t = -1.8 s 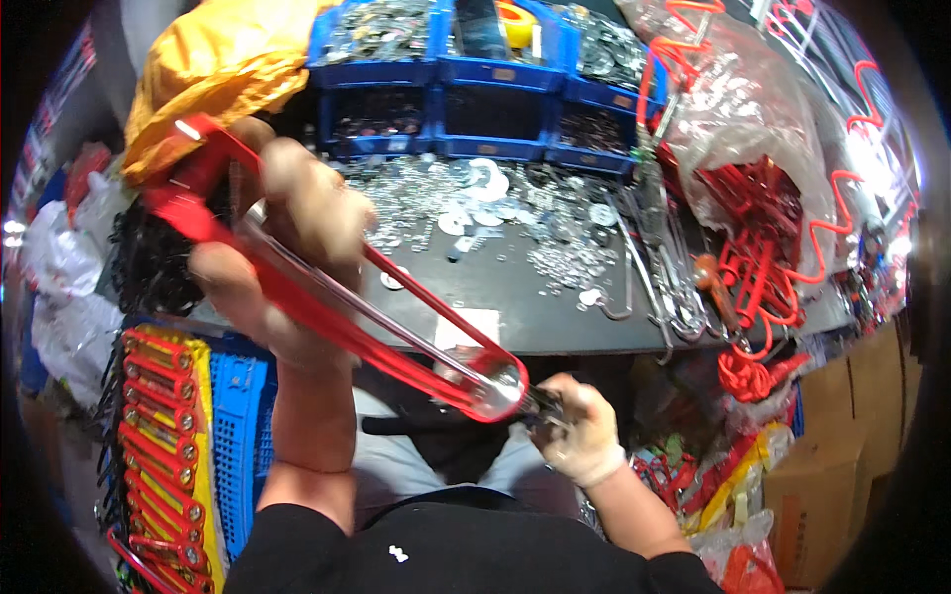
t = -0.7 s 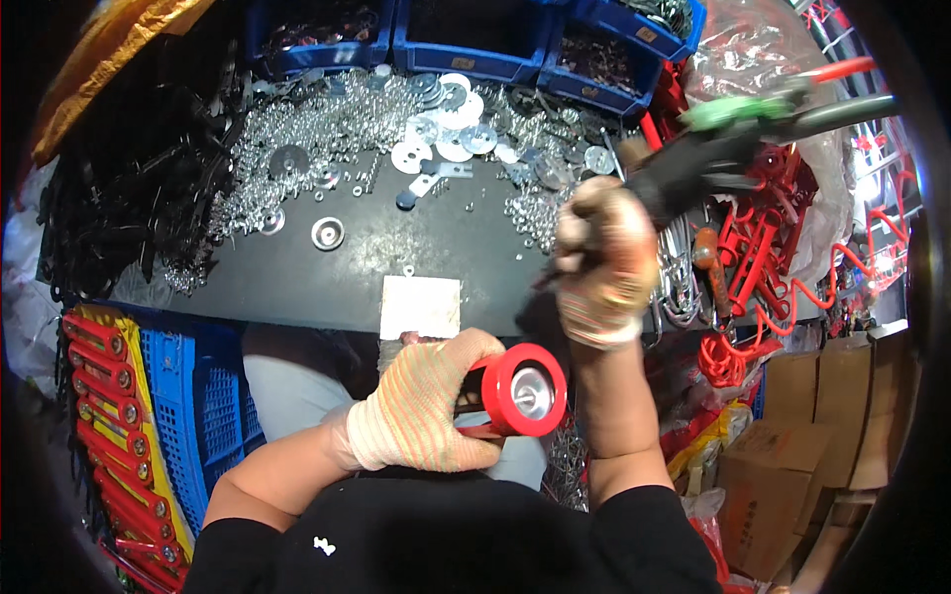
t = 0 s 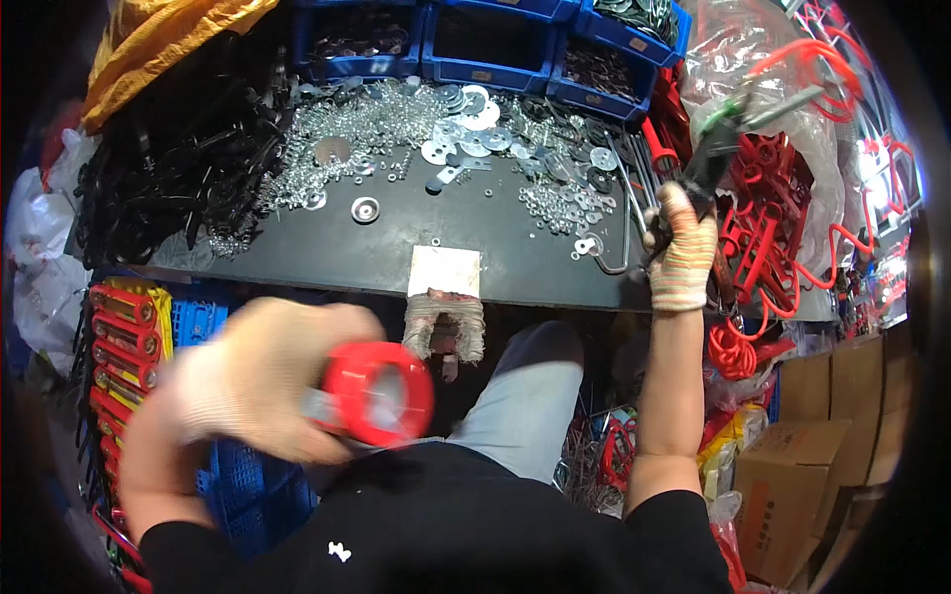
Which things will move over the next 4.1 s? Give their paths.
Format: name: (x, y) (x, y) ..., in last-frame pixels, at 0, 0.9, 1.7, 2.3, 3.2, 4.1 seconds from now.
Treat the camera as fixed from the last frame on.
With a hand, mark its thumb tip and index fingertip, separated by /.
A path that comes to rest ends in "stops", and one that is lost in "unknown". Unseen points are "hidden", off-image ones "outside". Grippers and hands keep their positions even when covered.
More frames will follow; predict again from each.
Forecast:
black pneumatic screwdriver with green tape: (706, 166) (642, 133) stops
black caulking gun handle: hidden hidden (292, 148) (391, 176) (344, 197) (406, 212)
flat metal release plate: (444, 177) (444, 177) hidden hidden (426, 157) (428, 237)
left hand: (334, 424)/(348, 359) (216, 231)/(207, 185) (233, 93)/(251, 50) (382, 195)/(389, 162) (357, 233)/(359, 217) (432, 282)/(416, 218)
right hand: (677, 196)/(680, 180) (546, 329)/(533, 306) (401, 181)/(396, 154) (425, 218)/(431, 195) (424, 170)/(441, 164) (467, 220)/(473, 176)

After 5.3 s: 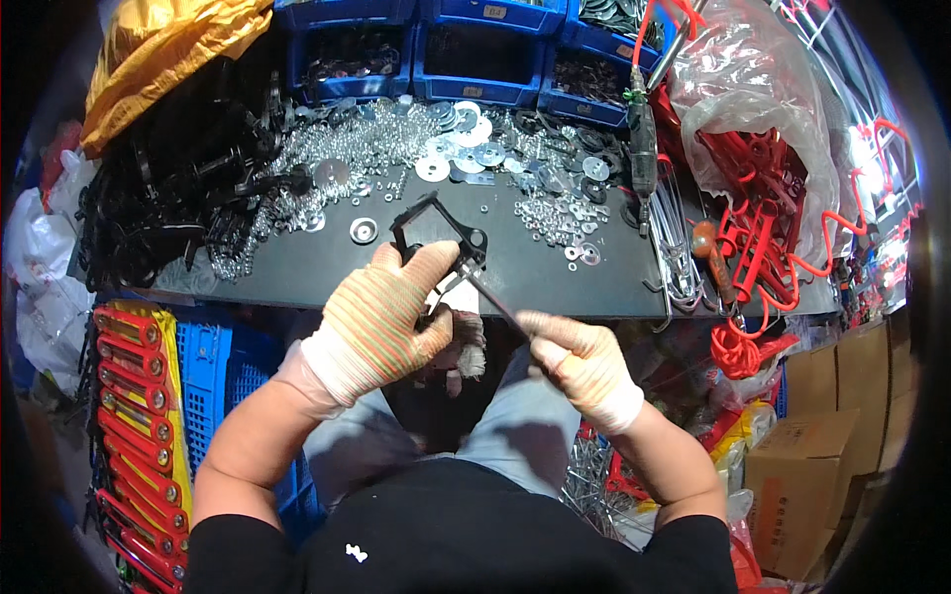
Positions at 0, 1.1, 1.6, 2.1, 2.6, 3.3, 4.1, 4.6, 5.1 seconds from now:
black caulking gun handle: (438, 241) (457, 374) (397, 435) (380, 443) (448, 374) (449, 373) (440, 420) (439, 381) (432, 405)
red caulking gun barrel frame: hidden hidden hidden hidden hidden hidden hidden (717, 195) (601, 303)
hooked steel plunger rod: (502, 309) (531, 329) (483, 413) (436, 484) hidden hidden hidden hidden hidden
left hand: (433, 316)/(436, 253) (466, 360)/(503, 326) (411, 417)/(429, 448) (410, 414)/(430, 454) (440, 380)/(457, 367) (439, 200)/(451, 190) (446, 382)/(450, 353) (457, 373)/(450, 316) (464, 400)/(462, 300)
right hand: (528, 343)/(515, 325) (547, 326)/(546, 307) (438, 448)/(433, 413) (419, 439)/(415, 425) (424, 522)/(418, 492) (599, 208)/(604, 193) (619, 261)/(633, 261) (711, 244)/(711, 227) (511, 400)/(510, 385)

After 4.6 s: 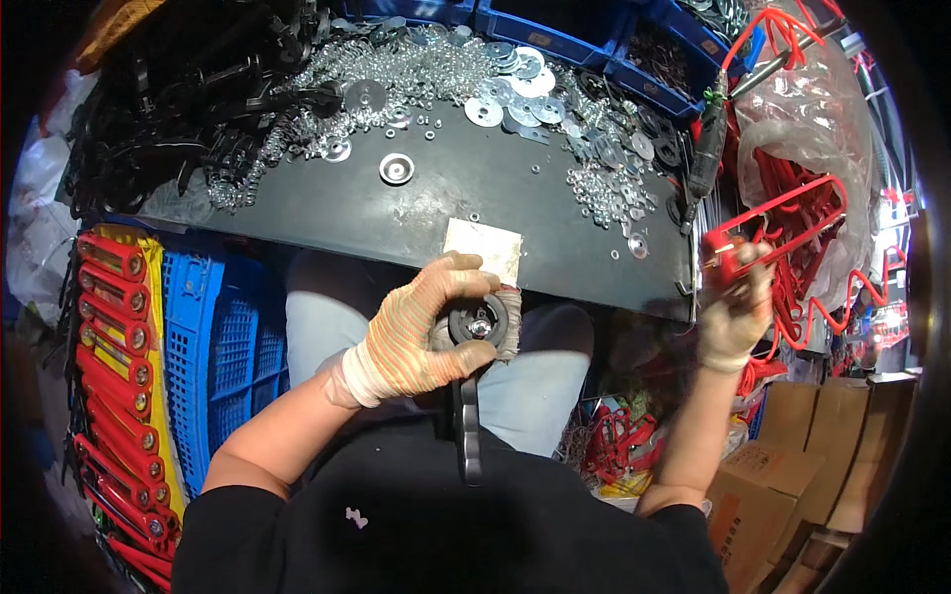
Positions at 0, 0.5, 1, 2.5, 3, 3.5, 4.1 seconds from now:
black caulking gun handle: (470, 364) (459, 392) (468, 411) (457, 391) (457, 391) (457, 391) (469, 414)
red caulking gun barrel frame: (776, 226) (709, 349) (680, 350) (668, 309) (668, 309) (668, 309) (702, 342)
orange pneumatic driver: (741, 266) (741, 266) (741, 266) hidden (665, 315) (645, 347) (654, 357)
perforated silver washer: hidden hidden (562, 102) (477, 330) stops
left hand: (486, 353)/(490, 288) (488, 383)/(509, 273) (517, 348)/(512, 299) (421, 129)/(423, 118) (452, 172)/(477, 170) (477, 182)/(509, 191) (491, 384)/(483, 344)
right hand: (758, 271)/(762, 254) (556, 406)/(554, 387) (559, 104)/(576, 95) (749, 276)/(749, 266) (645, 352)/(615, 311) (600, 407)/(588, 332) (755, 389)/(727, 341)

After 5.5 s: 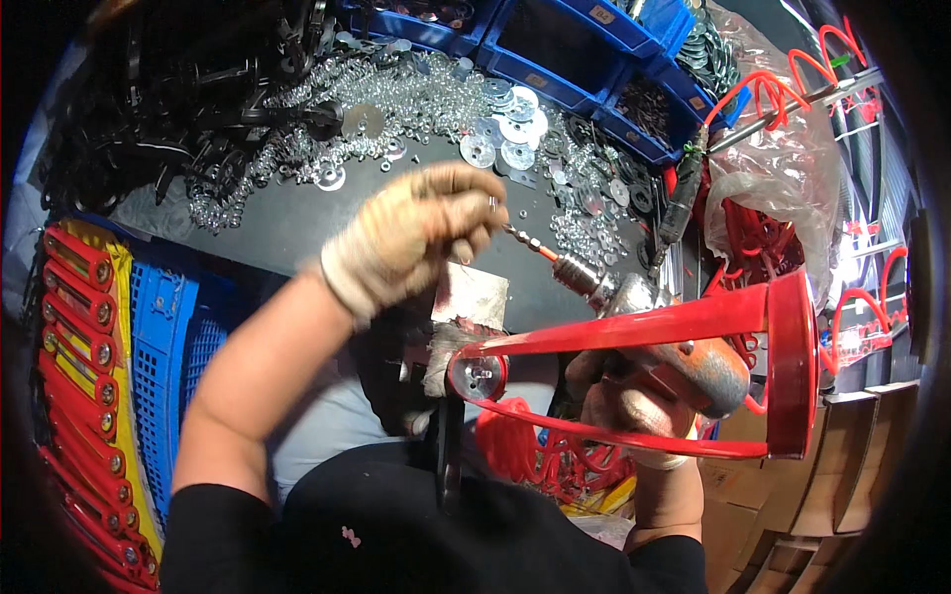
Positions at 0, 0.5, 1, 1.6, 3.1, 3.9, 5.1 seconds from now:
black pneumatic screwdriver with green tape: (679, 200) (679, 200) (679, 200) (679, 200) (679, 200) (679, 200) (683, 231)
black caulking gun handle: (449, 431) (449, 431) (449, 431) (446, 458) (496, 390) (591, 481) hidden
red caulking gun barrel frame: (646, 371) (646, 371) (646, 371) (676, 378) (442, 160) (444, 325) (547, 403)
orange pneumatic driver: (672, 353) (664, 391) (645, 414) (584, 392) (701, 300) stops
hooked steel plunger rod: hidden hidden hidden hidden (452, 190) (383, 294) hidden
silver cupped plunger disc: (383, 205) (383, 205) (383, 205) (383, 205) hidden hidden (574, 401)
perforated silver washer: (477, 374) (477, 374) (477, 374) (463, 385) (508, 332) (636, 459) hidden
left hand: (478, 203)/(498, 193) (478, 242)/(497, 244) (515, 256)/(538, 237) (497, 401)/(498, 340) (394, 231)/(386, 210) (559, 411)/outside (529, 438)/(539, 372)
right hand: (650, 390)/(610, 344) (600, 414)/(583, 364) (545, 433)/(539, 385) (597, 452)/(577, 366) (537, 422)/(529, 410) (616, 367)/(550, 319) (639, 217)/(653, 216)

